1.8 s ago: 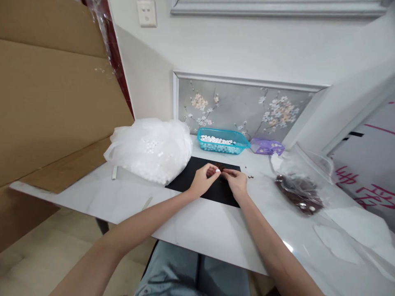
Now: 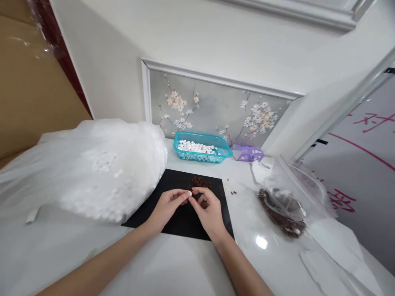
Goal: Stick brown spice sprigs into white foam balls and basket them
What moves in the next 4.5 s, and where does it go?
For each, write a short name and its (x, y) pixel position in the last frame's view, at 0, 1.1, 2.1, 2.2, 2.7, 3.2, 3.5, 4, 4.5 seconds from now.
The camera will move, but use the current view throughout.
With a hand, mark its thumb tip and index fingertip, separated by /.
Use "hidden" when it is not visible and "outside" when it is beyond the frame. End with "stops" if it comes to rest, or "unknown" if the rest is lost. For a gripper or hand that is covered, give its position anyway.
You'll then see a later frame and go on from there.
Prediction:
left hand: (191, 194)/(193, 194) (192, 195)/(194, 196) (191, 196)/(194, 195) (191, 196)/(193, 196) (179, 192)/(181, 198) (178, 198)/(182, 200) (179, 198)/(182, 196) (176, 188)/(180, 185) (185, 194)/(180, 187)
right hand: (192, 197)/(192, 191) (193, 201)/(191, 197) (192, 202)/(193, 188) (192, 203)/(190, 193) (192, 141)/(193, 133) (119, 178)/(117, 176) (114, 176)/(117, 175) (185, 194)/(185, 192) (202, 194)/(198, 191)

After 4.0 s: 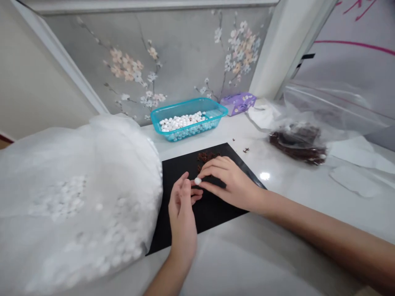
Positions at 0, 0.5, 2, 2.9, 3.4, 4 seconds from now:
white foam ball: (197, 181) (196, 182) (204, 180) (207, 182) stops
left hand: (187, 181)/(188, 174) (201, 182)/(189, 177) (208, 184)/(203, 180) (210, 186)/(207, 182) (210, 187)/(206, 183) (207, 183)/(208, 189)
right hand: (202, 182)/(200, 179) (217, 170)/(211, 169) (210, 177)/(211, 180) (211, 180)/(214, 182) (210, 181)/(216, 179) (211, 189)/(210, 183)

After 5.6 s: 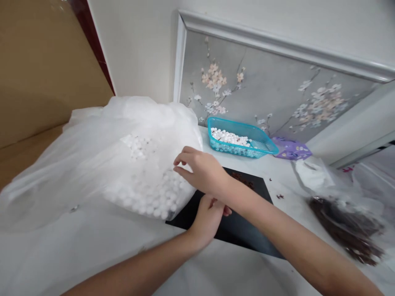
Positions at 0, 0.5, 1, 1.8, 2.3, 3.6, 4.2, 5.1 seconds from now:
white foam ball: hidden (237, 193) (236, 193) (241, 197) (242, 200) hidden hidden hidden
white foam ball: hidden hidden hidden hidden hidden hidden (193, 155) (234, 195)
left hand: (228, 196)/(226, 207) (236, 191)/(235, 191) (238, 192)/(234, 194) (243, 198)/(243, 197) (245, 201)/(244, 201) (228, 190)/(231, 193) (223, 189)/(228, 197) (236, 193)/(233, 194)
right hand: (179, 167)/(177, 167) (241, 195)/(237, 194) (252, 206)/(250, 208) (249, 196)/(247, 204) (247, 199)/(248, 204) (215, 131)/(214, 122) (197, 158)/(196, 155) (243, 194)/(239, 196)

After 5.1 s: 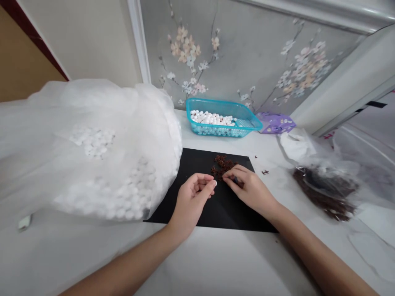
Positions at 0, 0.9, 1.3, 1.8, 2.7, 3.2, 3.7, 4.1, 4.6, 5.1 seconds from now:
left hand: (216, 180)/(214, 181) (216, 180)/(216, 177) (218, 181)/(218, 179) (219, 182)/(221, 181) (217, 180)/(218, 189) (215, 178)/(218, 190) (202, 175)/(215, 183) (206, 183)/(210, 196) (208, 188)/(210, 190) (208, 178)/(213, 181)
right hand: (226, 179)/(223, 181) (221, 182)/(223, 187) (222, 183)/(222, 187) (222, 184)/(226, 186) (219, 189)/(221, 183) (220, 190)/(220, 184) (209, 110)/(213, 101) (109, 155)/(102, 155) (101, 148)/(102, 148) (213, 184)/(211, 179)

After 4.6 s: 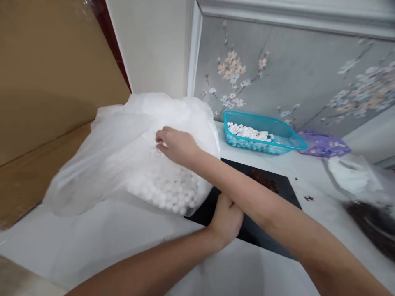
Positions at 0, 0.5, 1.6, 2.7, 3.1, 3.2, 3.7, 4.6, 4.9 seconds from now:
white foam ball: hidden hidden (245, 183) (248, 186) (250, 185) (250, 185) (251, 187) (253, 188) (254, 189)
left hand: (251, 195)/(253, 198) (251, 186)/(254, 190) (246, 181)/(245, 182) (250, 184)/(248, 184) (252, 185)/(251, 185) (252, 185)/(251, 184) (253, 186)/(252, 184) (256, 188)/(255, 187) (258, 189)/(256, 187)
right hand: (161, 144)/(160, 144) (254, 194)/(252, 188) (262, 186)/(259, 190) (261, 188)/(255, 184) (262, 189)/(259, 192) (262, 188)/(258, 192) (260, 190)/(256, 193) (260, 191)/(258, 194) (261, 192)/(261, 195)

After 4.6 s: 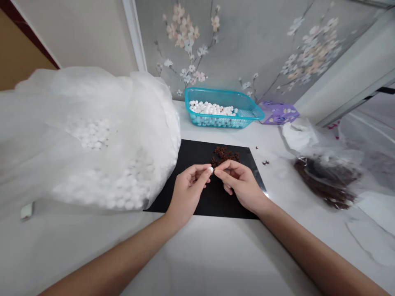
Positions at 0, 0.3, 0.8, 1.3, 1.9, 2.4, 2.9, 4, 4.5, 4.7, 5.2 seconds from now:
white foam ball: (210, 169) (212, 170) (213, 170) (213, 169) (216, 175) (219, 171) (221, 95) hidden hidden hidden hidden
left hand: (212, 169)/(213, 168) (213, 170)/(214, 167) (215, 170)/(216, 167) (212, 168)/(215, 170) (216, 171)/(215, 182) (217, 171)/(220, 175) (208, 169)/(218, 176) (195, 165)/(205, 168) (207, 164)/(205, 159) (208, 166)/(202, 157) (209, 164)/(206, 161)
right hand: (217, 171)/(218, 174) (217, 172)/(220, 174) (218, 172)/(220, 174) (219, 172)/(221, 170) (218, 179)/(220, 178) (221, 177)/(224, 175) (222, 88)/(225, 84) (191, 143)/(191, 141) (215, 165)/(210, 161) (220, 166)/(214, 162) (221, 163)/(214, 160)

